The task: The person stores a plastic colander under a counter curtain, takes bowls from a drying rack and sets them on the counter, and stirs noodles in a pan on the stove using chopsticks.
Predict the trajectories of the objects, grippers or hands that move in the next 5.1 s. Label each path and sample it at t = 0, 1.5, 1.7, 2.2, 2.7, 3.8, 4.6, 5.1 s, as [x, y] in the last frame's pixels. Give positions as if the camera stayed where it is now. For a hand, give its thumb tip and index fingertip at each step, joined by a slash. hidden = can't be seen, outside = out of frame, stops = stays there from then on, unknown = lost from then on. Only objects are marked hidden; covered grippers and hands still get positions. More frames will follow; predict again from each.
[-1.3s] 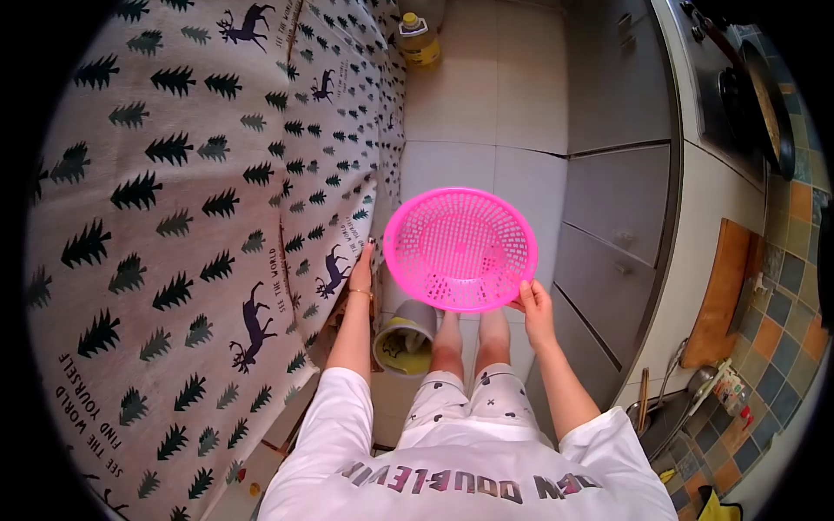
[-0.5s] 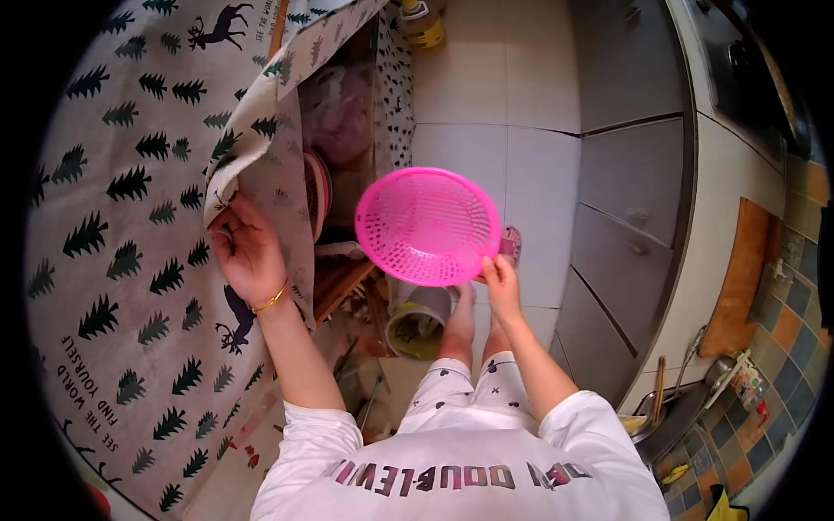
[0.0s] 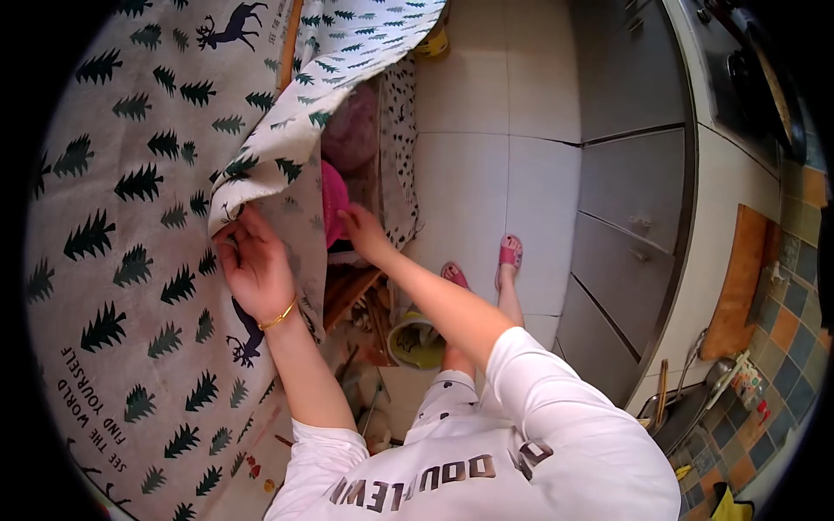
tree and deer print curtain: [319, 85] [354, 96] [362, 91] outside stops
left hand: [219, 236]/[216, 244] [276, 232]/[282, 228] [330, 228]/[340, 223] [482, 306]/[484, 292] [645, 386]/[650, 384] outside outside outside
right hand: [339, 212]/[336, 214] [322, 262]/[315, 253] [403, 266]/[395, 261] [623, 367]/[612, 358] [645, 479]/[648, 471] outside outside [610, 517]/[604, 515]

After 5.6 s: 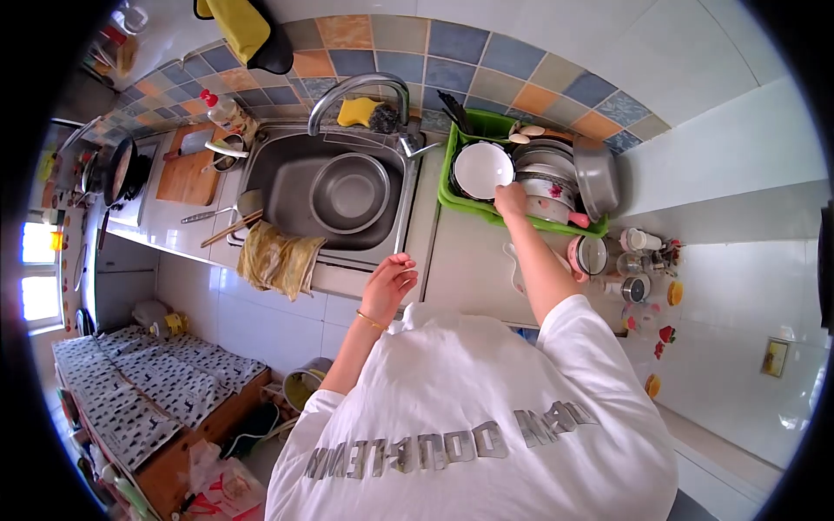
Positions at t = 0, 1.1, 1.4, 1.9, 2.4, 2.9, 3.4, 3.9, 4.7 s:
white bowl with dark rim: [482, 171] [485, 261] [484, 271] stops
left hand: [399, 266]/[404, 259] [382, 256]/[388, 250] [384, 260]/[391, 254] [386, 258]/[392, 252] [377, 252]/[382, 246] [367, 248]/[372, 241] [361, 247]/[365, 238] [369, 246]/[374, 239] [466, 163]/[460, 143]
right hand: [497, 188]/[502, 193] [501, 276]/[503, 271] [497, 287]/[501, 283] [494, 282]/[504, 282] [497, 199]/[509, 202] [488, 187]/[494, 192] [495, 188]/[501, 199] [500, 191]/[507, 196] [501, 191]/[512, 198]

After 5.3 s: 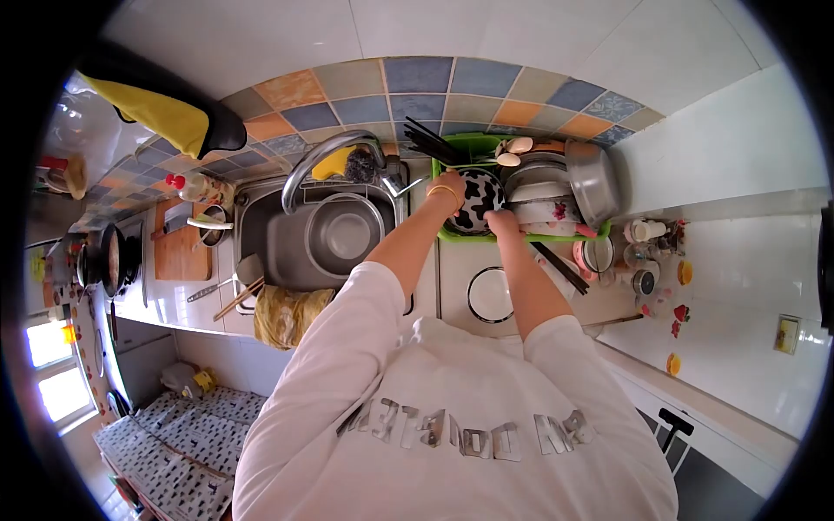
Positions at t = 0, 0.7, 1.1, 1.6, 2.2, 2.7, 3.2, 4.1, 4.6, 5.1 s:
cow-print bowl: [476, 199] [479, 199] [489, 203] [451, 237] [360, 291] [286, 336] [301, 257] [429, 306] stops
wave-patterned bowl: hidden hidden hidden [449, 172] [266, 280] [276, 290] [284, 194] hidden hidden hidden
wave-patterned bowl: hidden hidden hidden [443, 160] [218, 238] [234, 250] [275, 188] hidden hidden hidden
left hand: [451, 205]/[446, 173] [454, 188]/[456, 167] [467, 189]/[473, 162] [420, 248]/[387, 197] [233, 302]/[166, 290] [252, 295]/[185, 291] [277, 276]/[247, 239] [408, 311]/[401, 289] [410, 305]/[397, 287] [453, 308]/[454, 283]
right hand: [489, 215]/[492, 222] [495, 216]/[497, 215] [503, 216]/[512, 207] [480, 215]/[486, 196] [285, 252]/[265, 190] [283, 268]/[265, 206] [335, 239]/[334, 205] [447, 314]/[445, 312] [453, 307]/[449, 321] [502, 306]/[503, 304]

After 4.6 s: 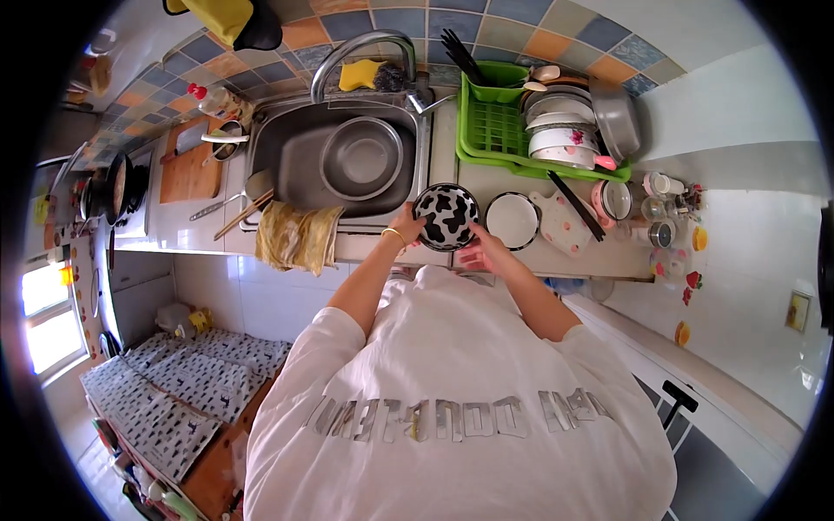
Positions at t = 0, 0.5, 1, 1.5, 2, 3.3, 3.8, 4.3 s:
white bowl with dark rim: [511, 220] [511, 221] [535, 207] [505, 117] [493, 127] stops
cow-print bowl: [446, 216] [448, 215] [448, 215] [448, 215] [448, 215] [397, 179] [270, 146] [237, 153]
left hand: [425, 220]/[413, 204] [472, 218]/[475, 192] [484, 207]/[482, 183] [422, 220]/[420, 196] [410, 227]/[400, 207] [361, 205]/[354, 163] [260, 166]/[229, 153] [232, 182]/[193, 170]
right hand: [471, 224]/[464, 243] [519, 235]/[519, 236] [551, 228]/[547, 225] [524, 133]/[521, 142] [512, 138]/[509, 142] [457, 223]/[470, 240] [467, 219]/[473, 232] [475, 219]/[473, 204]

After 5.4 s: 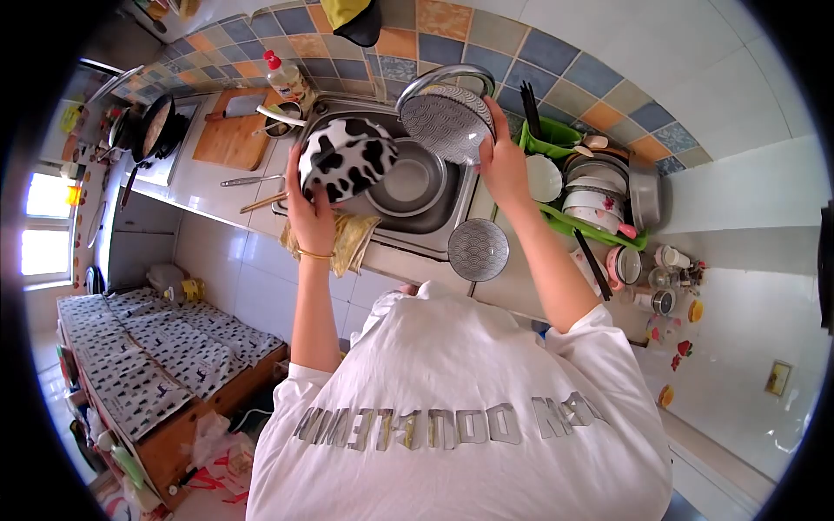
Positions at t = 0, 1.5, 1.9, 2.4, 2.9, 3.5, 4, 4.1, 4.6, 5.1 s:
cow-print bowl: [347, 159] [460, 252] [461, 279] [402, 310] [303, 333] [225, 317] [169, 263] [163, 256] [136, 232] [151, 210]
wave-patterned bowl: [446, 124] [492, 227] [494, 257] [432, 285] [331, 314] [243, 299] hidden hidden hidden hidden
wave-patterned bowl: [477, 249] [477, 249] [477, 249] [475, 247] [459, 198] [376, 139] [247, 142] [219, 158] [169, 202] [185, 196]
left hand: [316, 187]/[298, 148] [443, 268]/[441, 254] [443, 300]/[439, 280] [395, 338]/[387, 319] [300, 357]/[300, 340] [227, 339]/[230, 323] [171, 283]/[175, 271] [166, 277]/[170, 266] [138, 249]/[142, 239] [150, 223]/[156, 214]
right hand: [488, 144]/[490, 105] [492, 275]/[481, 268] [503, 287]/[489, 279] [486, 267]/[482, 271] [469, 227]/[472, 216] [389, 164]/[391, 135] [248, 165]/[249, 167] [223, 178]/[224, 184] [172, 216]/[174, 218] [188, 212]/[189, 214]

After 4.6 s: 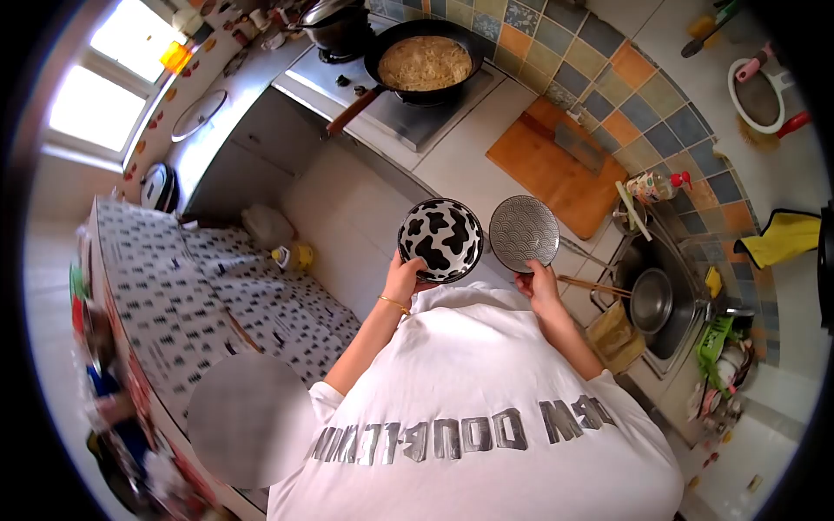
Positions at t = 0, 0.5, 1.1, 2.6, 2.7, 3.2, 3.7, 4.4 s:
cow-print bowl: [440, 240] [431, 197] [463, 175] [479, 169] [485, 157] [521, 132] [518, 143] [519, 141]
wave-patterned bowl: [524, 233] [506, 218] [518, 212] [525, 204] stops
left hand: [423, 265]/[419, 243] [411, 210]/[416, 196] [445, 183]/[447, 174] [454, 169]/[460, 139] [460, 157]/[467, 129] [498, 131]/[505, 118] [497, 144]/[499, 129] [475, 127]/[477, 107]
right hand: [528, 260]/[523, 262] [505, 244]/[500, 244] [515, 232]/[512, 233] [491, 188]/[494, 200] [499, 177]/[502, 190] [537, 146]/[540, 156] [532, 154]/[537, 165] [592, 282]/[598, 294]

